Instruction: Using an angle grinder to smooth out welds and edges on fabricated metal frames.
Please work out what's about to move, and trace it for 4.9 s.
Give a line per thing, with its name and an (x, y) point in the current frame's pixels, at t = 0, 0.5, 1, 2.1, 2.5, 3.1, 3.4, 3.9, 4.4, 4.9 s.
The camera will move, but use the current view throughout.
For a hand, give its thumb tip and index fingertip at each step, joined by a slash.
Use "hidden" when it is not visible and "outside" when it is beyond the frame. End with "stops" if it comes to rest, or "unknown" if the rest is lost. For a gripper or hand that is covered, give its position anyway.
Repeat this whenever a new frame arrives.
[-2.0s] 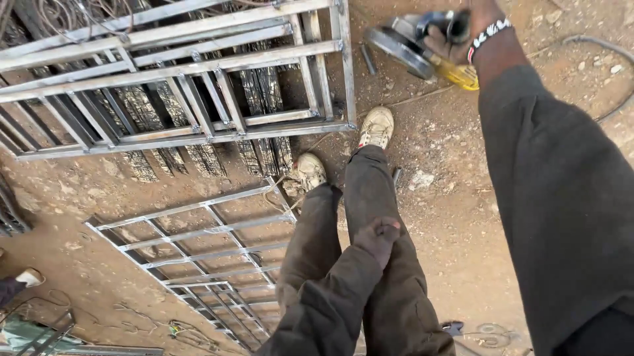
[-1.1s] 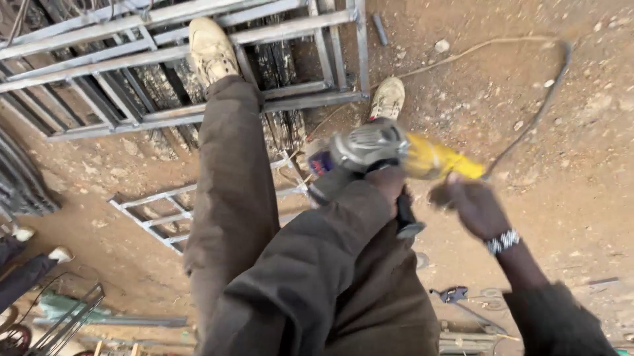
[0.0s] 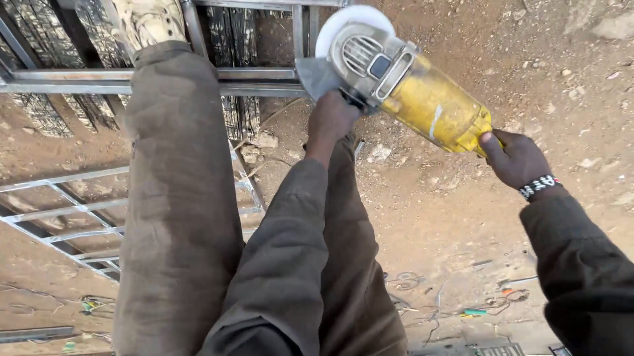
yellow angle grinder: (408, 91) (426, 71) (440, 61) (331, 93) (335, 98) (336, 103) (336, 98) (340, 85) (336, 93) (343, 52)
left hand: (368, 110)/(360, 111) (386, 100)/(375, 101) (395, 88)/(380, 82) (298, 55)/(284, 56) (298, 61)/(288, 64) (302, 68)/(289, 65) (299, 60)/(288, 62) (308, 46)/(294, 37) (309, 47)/(295, 46) outside/(287, 7)
right hand: (485, 135)/(481, 144) (525, 108)/(530, 117) (533, 103)/(538, 106) (337, 165)/(328, 185) (343, 167)/(320, 178) (348, 170)/(322, 178) (347, 167)/(321, 171) (353, 157)/(344, 178) (338, 164)/(315, 175) (353, 135)/(343, 161)

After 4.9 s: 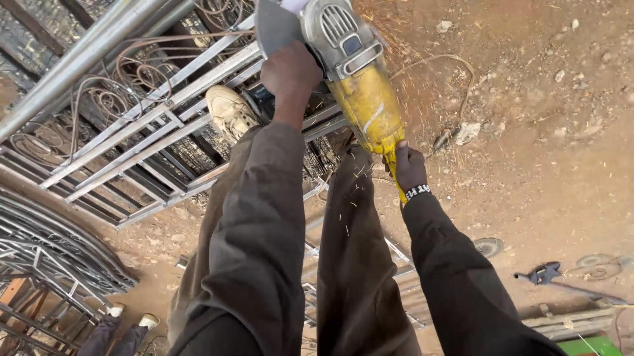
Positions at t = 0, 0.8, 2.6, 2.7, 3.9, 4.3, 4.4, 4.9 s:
yellow angle grinder: (359, 83) (352, 86) (360, 161) (360, 150) (352, 147) (353, 146) (351, 148) (350, 152)
left hand: (305, 67)/(301, 80) (299, 60)/(291, 69) (385, 190)/(380, 204) (386, 191)/(380, 208) (387, 199)/(374, 206) (385, 200)/(377, 207) (383, 200)/(375, 206) (377, 208)/(372, 211)
right hand: (402, 140)/(404, 166) (386, 144)/(385, 166) unknown

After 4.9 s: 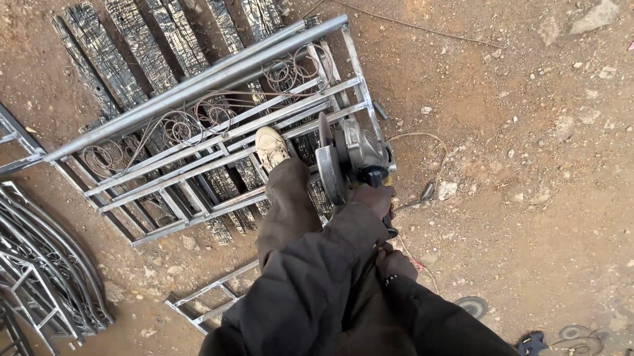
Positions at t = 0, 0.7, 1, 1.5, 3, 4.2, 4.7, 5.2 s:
yellow angle grinder: (369, 168) (371, 167) (371, 168) (372, 168) (368, 176) (356, 135) stops
left hand: (392, 194)/(387, 200) (394, 195)/(386, 199) (394, 194)/(386, 197) (395, 192)/(388, 197) (356, 184)/(347, 188) (331, 116)/(326, 112) (337, 112)/(329, 112) (335, 118)/(329, 114)
right hand: (382, 249)/(392, 259) (380, 249)/(391, 260) (380, 248)/(392, 259) (381, 246)/(390, 258) (410, 183)/(384, 203) (379, 176)/(372, 193) (385, 178)/(375, 192) (387, 177)/(375, 195)

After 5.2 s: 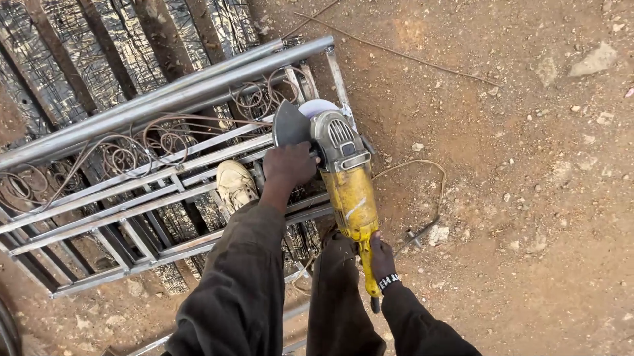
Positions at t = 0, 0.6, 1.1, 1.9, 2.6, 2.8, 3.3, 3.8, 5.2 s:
yellow angle grinder: (347, 181) (350, 187) (355, 183) (353, 180) (360, 182) (358, 180) (366, 184) (371, 166) (372, 132)
left hand: (317, 160)/(310, 154) (322, 165)/(314, 156) (323, 161)/(317, 155) (321, 161)/(312, 160) (320, 159)/(316, 154) (319, 161)/(315, 160) (327, 166)/(322, 161) (333, 158)/(323, 156) (333, 131)/(324, 126)
right hand: (380, 231)/(364, 251) (381, 234)/(369, 252) (385, 233)/(375, 254) (389, 231)/(382, 256) (393, 227)/(381, 250) (391, 225)/(381, 251) (401, 227)/(392, 253) (409, 213)/(404, 241) (418, 177)/(411, 206)

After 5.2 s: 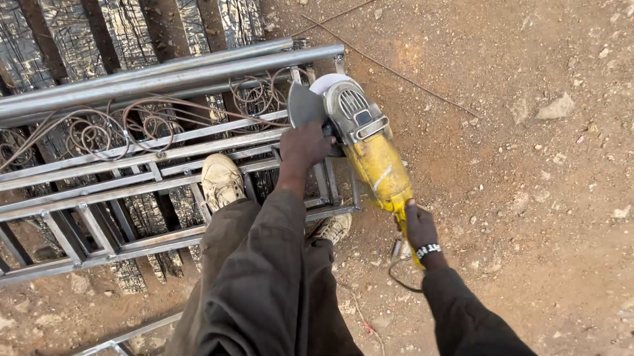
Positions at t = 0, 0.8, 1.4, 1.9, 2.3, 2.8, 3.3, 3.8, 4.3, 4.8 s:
yellow angle grinder: (371, 150) (383, 127) (390, 118) (392, 116) (390, 118) (393, 123) (390, 127) (394, 154) (386, 115) (395, 162)
left hand: (333, 145)/(324, 138) (339, 123)/(336, 128) (341, 128)/(342, 132) (343, 129)/(344, 131) (341, 129)/(342, 131) (345, 132)/(346, 137) (344, 140)/(347, 145) (385, 110)/(378, 117) (393, 84)/(387, 78) (387, 147)/(370, 147)
right hand: (408, 199)/(398, 226) (450, 155)/(452, 183) (451, 144)/(454, 169) (453, 143)/(456, 169) (450, 140)/(453, 165) (454, 151)/(456, 174) (451, 151)/(452, 177) (427, 186)/(395, 208) (417, 166)/(390, 180) (432, 201)/(404, 219)

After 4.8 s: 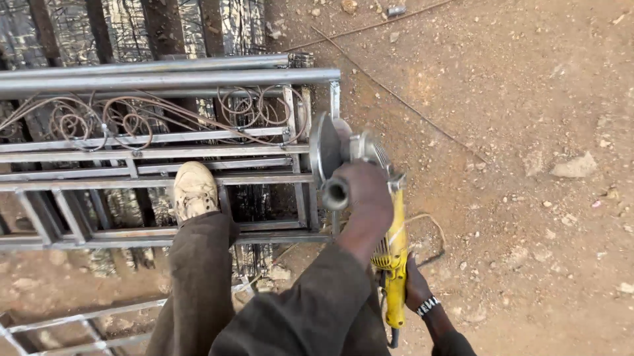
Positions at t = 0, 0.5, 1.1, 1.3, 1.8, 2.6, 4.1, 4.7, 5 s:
yellow angle grinder: (380, 206) (374, 166) (386, 155) (391, 151) (382, 173) (330, 133) (281, 179) (133, 165) (128, 171)
left hand: (368, 194)/(348, 192) (316, 178)/(315, 180) (330, 176)/(326, 179) (336, 174)/(332, 176) (338, 189)/(332, 191) (272, 166)/(279, 168) (232, 189)/(228, 211) (92, 203)/(107, 204) (86, 206)/(101, 207)
right hand: (417, 251)/(384, 263) (430, 213)/(427, 236) (452, 191)/(451, 221) (463, 186)/(464, 215) (461, 190)/(466, 220) (407, 154)/(416, 181) (358, 205)/(364, 242) (200, 171)/(243, 189) (188, 172)/(228, 191)

